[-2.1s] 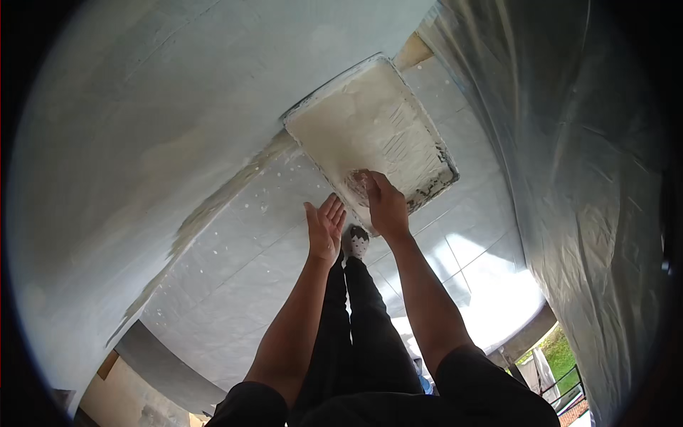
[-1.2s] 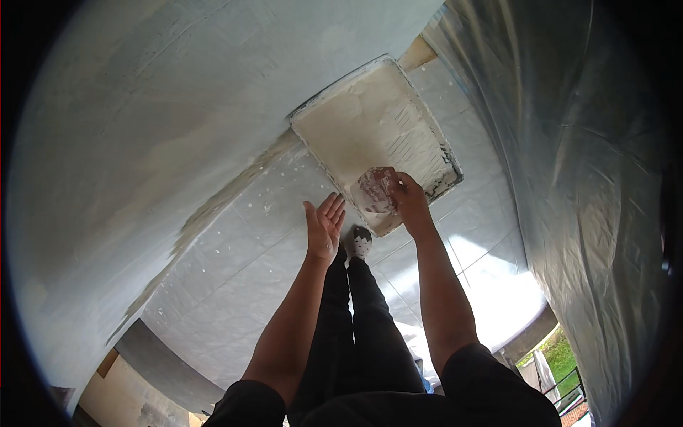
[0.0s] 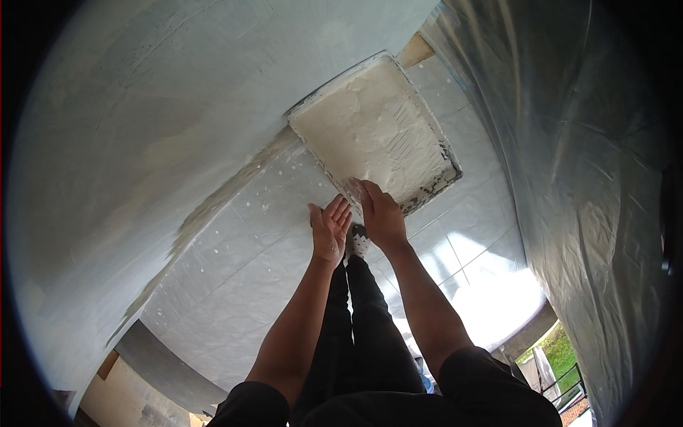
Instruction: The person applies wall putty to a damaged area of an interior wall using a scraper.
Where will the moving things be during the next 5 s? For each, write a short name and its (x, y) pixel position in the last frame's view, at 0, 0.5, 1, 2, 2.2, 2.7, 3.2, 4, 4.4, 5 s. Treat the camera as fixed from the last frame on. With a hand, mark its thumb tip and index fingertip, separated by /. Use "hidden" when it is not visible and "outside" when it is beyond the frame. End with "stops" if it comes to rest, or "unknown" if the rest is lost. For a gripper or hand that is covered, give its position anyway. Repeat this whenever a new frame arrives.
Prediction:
red putty-covered scraper: (357, 194) (361, 196) (369, 203) (369, 197) (366, 194) (363, 196) (372, 190) (440, 205) outside hidden
right hand: (367, 194)/(366, 182) (370, 195)/(368, 183) (381, 202)/(378, 189) (383, 199)/(383, 187) (379, 196)/(378, 183) (376, 194)/(375, 182) (382, 187)/(378, 176) (490, 212)/(463, 194) outside unknown

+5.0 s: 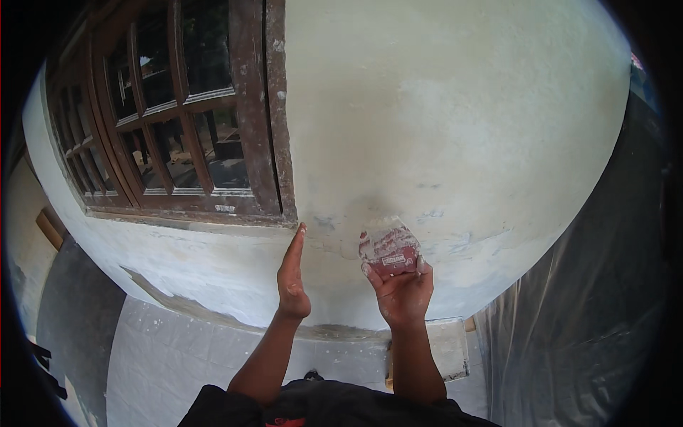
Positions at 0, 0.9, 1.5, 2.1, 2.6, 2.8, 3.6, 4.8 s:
red putty-covered scraper: (390, 250) (405, 208) (410, 217) (405, 204) (413, 208) (408, 199) (412, 199) (418, 202)
right hand: (424, 259)/(398, 241) (394, 238)/(403, 215) (399, 240)/(397, 230) (400, 230)/(396, 220) (409, 231)/(403, 224) (405, 226)/(399, 217) (409, 227)/(404, 217) (411, 231)/(409, 220)

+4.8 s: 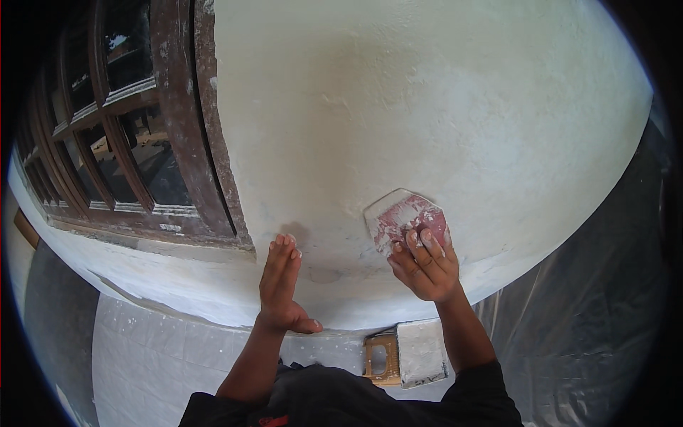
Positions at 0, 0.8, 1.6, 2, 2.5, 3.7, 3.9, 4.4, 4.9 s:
red putty-covered scraper: (406, 222) (400, 218) (401, 219) (410, 227) (405, 217) (400, 231) (384, 216) (393, 234) (397, 241)
right hand: (395, 257)/(394, 247) (391, 255)/(391, 247) (393, 255)/(392, 245) (401, 261)/(399, 251) (402, 255)/(401, 242) (419, 240)/(417, 229) (405, 234)/(406, 224) (408, 246)/(405, 238) (413, 252)/(408, 244)

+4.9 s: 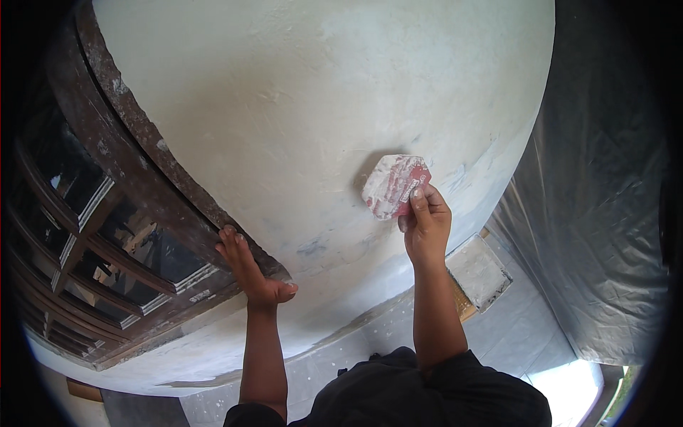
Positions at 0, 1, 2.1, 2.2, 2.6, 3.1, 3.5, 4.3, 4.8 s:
red putty-covered scraper: (396, 186) (381, 180) (405, 187) (401, 182) (398, 181) (393, 173) (396, 174) (404, 175) (412, 181)
right hand: (416, 186)/(407, 183) (401, 185)/(393, 179) (422, 186)/(416, 179) (420, 183)/(414, 177) (420, 182)/(413, 178) (417, 174)/(412, 170) (419, 175)/(414, 172) (425, 178)/(419, 174) (436, 181)/(431, 177)

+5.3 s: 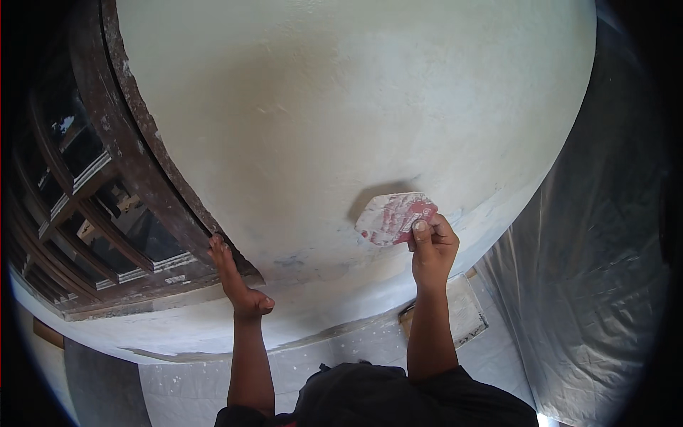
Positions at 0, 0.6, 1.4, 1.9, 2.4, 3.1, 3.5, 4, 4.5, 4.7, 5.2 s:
red putty-covered scraper: (396, 218) (396, 205) (410, 213) (414, 193) (405, 202) (389, 201) (406, 201) (415, 207) (393, 211) (414, 204) (423, 359)
right hand: (415, 222)/(412, 213) (418, 210)/(415, 206) (431, 215)/(427, 208) (435, 197)/(431, 191) (430, 204)/(426, 194) (411, 204)/(409, 195) (428, 203)/(425, 196) (436, 210)/(431, 205) (416, 215)/(410, 211) (433, 213)/(428, 209) (432, 363)/(431, 354)

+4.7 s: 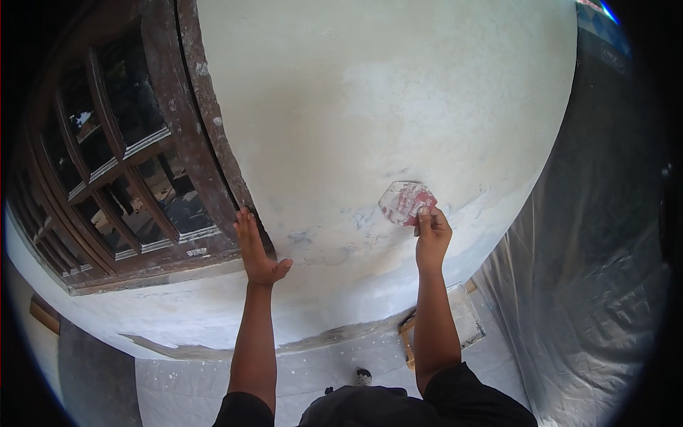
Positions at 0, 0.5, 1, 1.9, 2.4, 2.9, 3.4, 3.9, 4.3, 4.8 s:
red putty-covered scraper: (407, 203) (417, 352) (461, 329) (447, 345) (443, 342) (445, 340) (444, 341) (472, 322) (492, 272) (405, 197)
left hand: (293, 258)/(249, 213) (322, 391)/(302, 354) (413, 374)/(393, 335) (421, 349)/(421, 354) (420, 344)/(424, 350) unknown
right hand: (423, 210)/(418, 208) (426, 357)/(425, 348) (473, 337)/(470, 327) (452, 344)/(452, 343) (449, 340)/(448, 339) (451, 338)/(451, 337) (450, 338)/(448, 338) (482, 323)/(476, 317) (501, 285)/(495, 270) (451, 201)/(419, 191)

